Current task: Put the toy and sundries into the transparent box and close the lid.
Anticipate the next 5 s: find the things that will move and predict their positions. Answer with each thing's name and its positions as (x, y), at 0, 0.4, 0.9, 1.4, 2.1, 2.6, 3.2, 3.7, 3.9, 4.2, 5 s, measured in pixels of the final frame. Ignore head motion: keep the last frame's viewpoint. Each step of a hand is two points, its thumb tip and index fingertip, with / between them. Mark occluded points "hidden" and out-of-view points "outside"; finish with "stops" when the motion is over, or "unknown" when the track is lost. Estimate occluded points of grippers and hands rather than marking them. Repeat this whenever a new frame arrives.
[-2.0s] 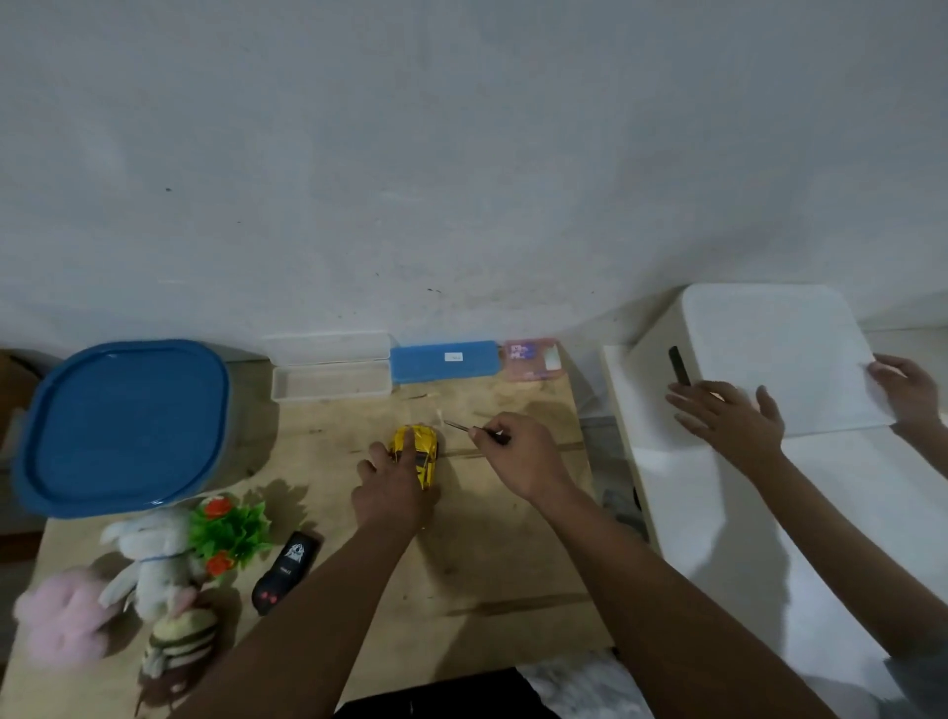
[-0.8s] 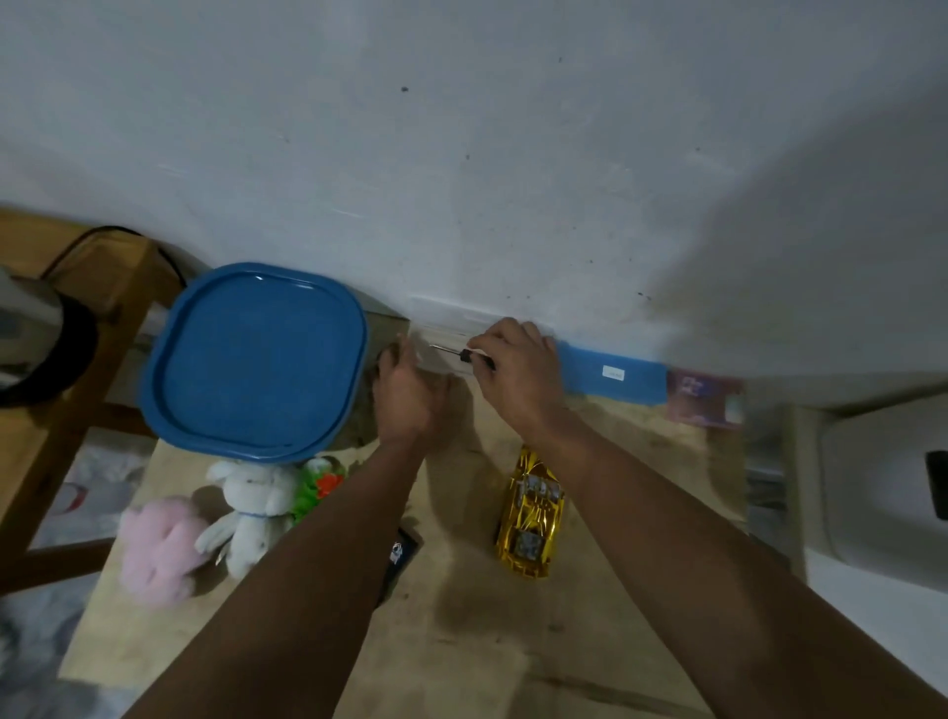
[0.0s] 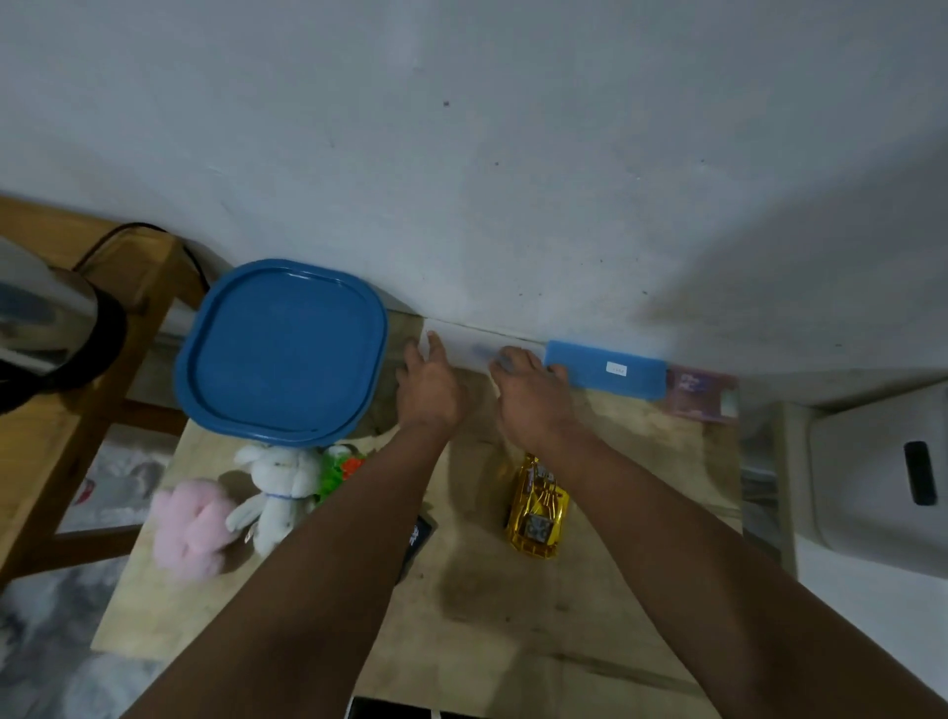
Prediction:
clear narrow hinged case: (477, 350) (498, 353) (498, 353) (498, 353) hidden hidden hidden hidden hidden hidden hidden
blue square lid: (281, 351) (265, 347) (287, 351) (246, 348) (466, 419) (393, 440) stops
pink flower plush: (194, 528) (194, 528) (194, 528) (194, 528) (194, 528) (194, 528) (143, 556) (60, 435) (40, 455) outside outside
striped bee plush: (288, 593) (288, 593) (288, 593) (288, 593) (288, 593) (288, 593) (283, 616) (297, 350) (306, 352) (319, 354) (319, 354)
white bunny plush: (277, 494) (277, 494) (277, 494) (277, 494) (277, 494) (277, 494) (277, 494) (277, 494) (277, 494) (246, 505) (168, 554)
left hand: (452, 385)/(427, 336) (348, 331)/(342, 305) (168, 402)/(170, 375) (177, 408)/(195, 387) (212, 420)/(201, 396) (196, 460)/(176, 427) (224, 553)/(180, 490) (241, 389)/(198, 340) (203, 344)/(198, 336) (169, 388)/(184, 366) (173, 404)/(190, 387)
right hand: (503, 406)/(494, 367) (413, 387)/(396, 356) (339, 438)/(304, 410) (291, 427)/(292, 394) (530, 379)/(532, 360) (382, 441)/(366, 428) (279, 661)/(262, 601) (235, 373)/(297, 333) (256, 379)/(269, 342) (252, 529)/(231, 500) (213, 570)/(199, 497)

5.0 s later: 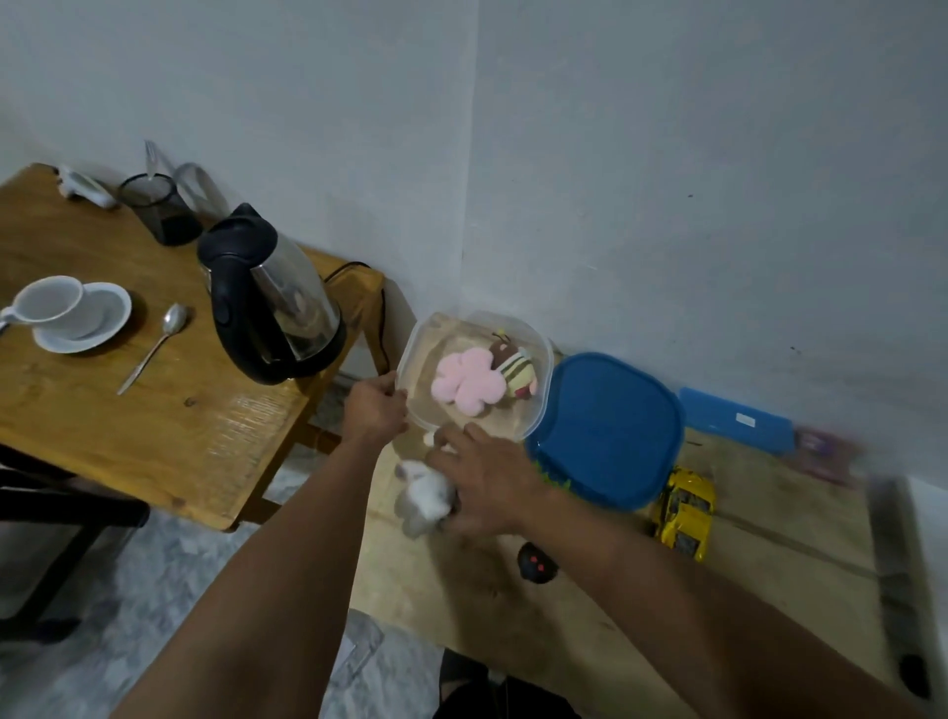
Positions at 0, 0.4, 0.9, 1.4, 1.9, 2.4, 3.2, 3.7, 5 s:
pink flower plush: (468, 379) (468, 379) (468, 379) (468, 379) (468, 379) (468, 379) (468, 379) (476, 339) (472, 322)
white bunny plush: (424, 494) (435, 405) (449, 393) stops
small artificial potted plant: (535, 489) (535, 489) (508, 505) (516, 454) (484, 410) (495, 410) stops
black remote with red buttons: (538, 562) (538, 562) (538, 562) (538, 562) (538, 562) (538, 562) (541, 514) (549, 340) (512, 347)
left hand: (397, 390)/(406, 380) (398, 402)/(396, 385) (400, 404)/(384, 376) (422, 400)/(402, 363) (407, 399)/(411, 379) (405, 390)/(389, 354) (413, 411)/(399, 386) (432, 350)/(438, 332) (443, 334)/(452, 329)
right hand: (439, 520)/(430, 460) (472, 423)/(452, 396) (512, 540)/(524, 488) (505, 488)/(515, 439) (479, 432)/(493, 412) (489, 384)/(501, 376) (544, 543)/(534, 498) (547, 361)/(553, 333) (531, 372)/(517, 343)

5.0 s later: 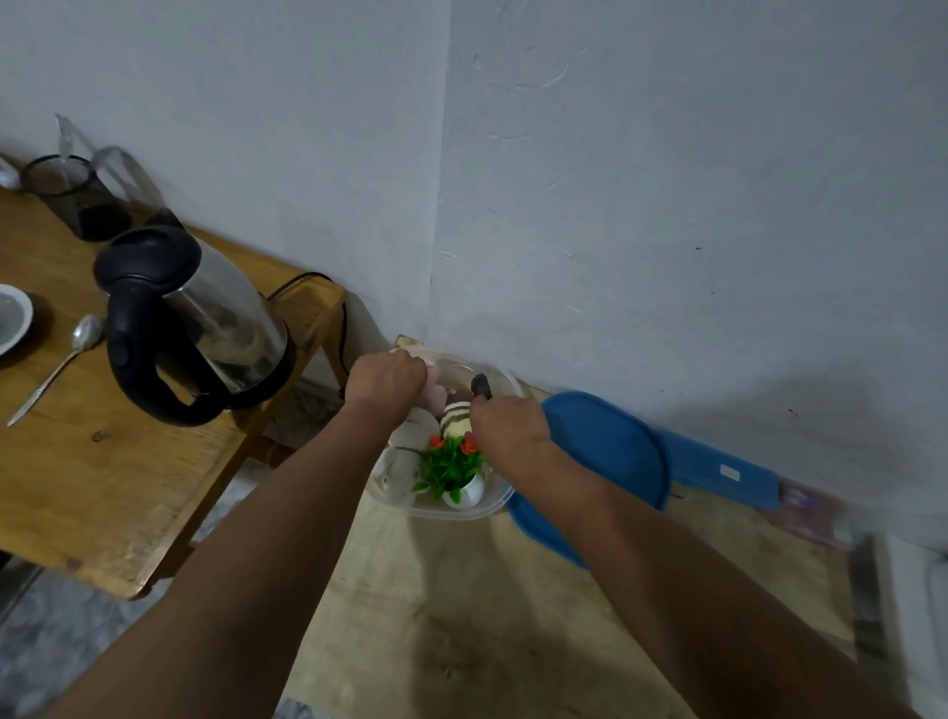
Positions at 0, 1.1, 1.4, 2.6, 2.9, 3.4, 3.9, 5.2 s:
blue square lid: (597, 461) (597, 461) (597, 461) (597, 461) (597, 461) (597, 461) (597, 461) (498, 384)
black remote with red buttons: (481, 388) hidden hidden (501, 404) stops
left hand: (404, 372)/(414, 363) (382, 362)/(382, 341) (381, 360)/(382, 354) (380, 376)/(372, 379) (386, 373)/(381, 372) (399, 373)/(389, 368) (382, 381)/(375, 363) (361, 448)/(364, 400)
right hand: (501, 418)/(487, 381) (485, 398)/(475, 393) (452, 393)/(436, 347) (428, 419)/(423, 371) (427, 399)/(431, 377) (440, 394)/(439, 378) (483, 380)/(478, 370) (522, 425)/(513, 402)

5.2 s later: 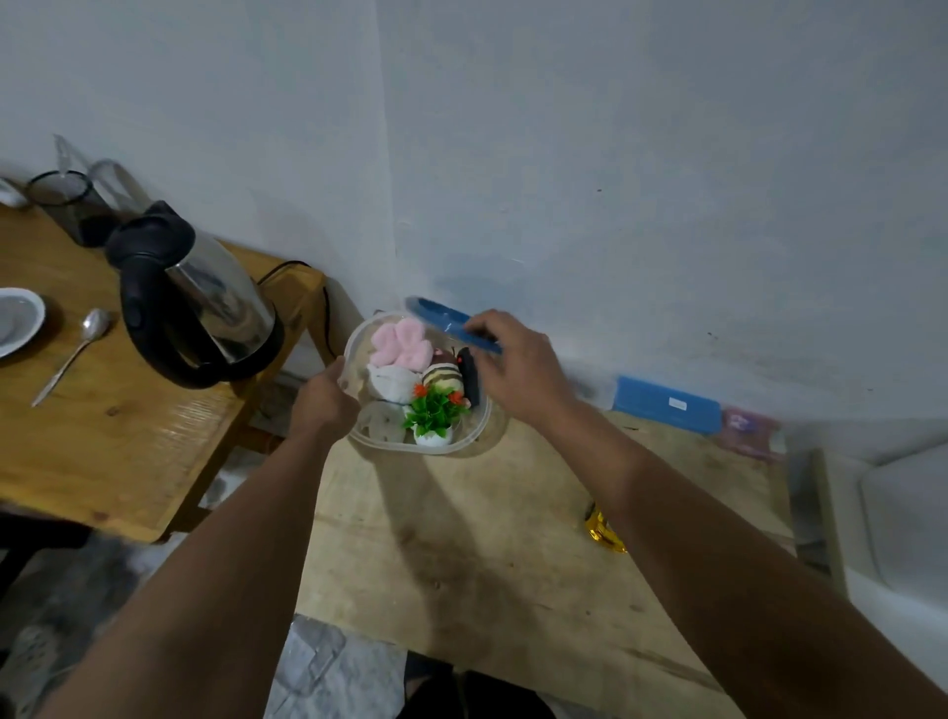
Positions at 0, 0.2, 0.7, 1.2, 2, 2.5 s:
blue square lid: (456, 325) (446, 353) (419, 374) (420, 381) (424, 381) (431, 380)
left hand: (347, 401)/(348, 361) (330, 382)/(341, 366) (351, 370)/(343, 372) (353, 380)/(344, 364) (365, 368)/(347, 337) (369, 367)/(357, 333)
right hand: (476, 353)/(467, 333) (444, 407)/(424, 387) (390, 442)/(375, 418) (453, 396)/(469, 365) (452, 391)/(489, 352) (465, 390)/(496, 357)

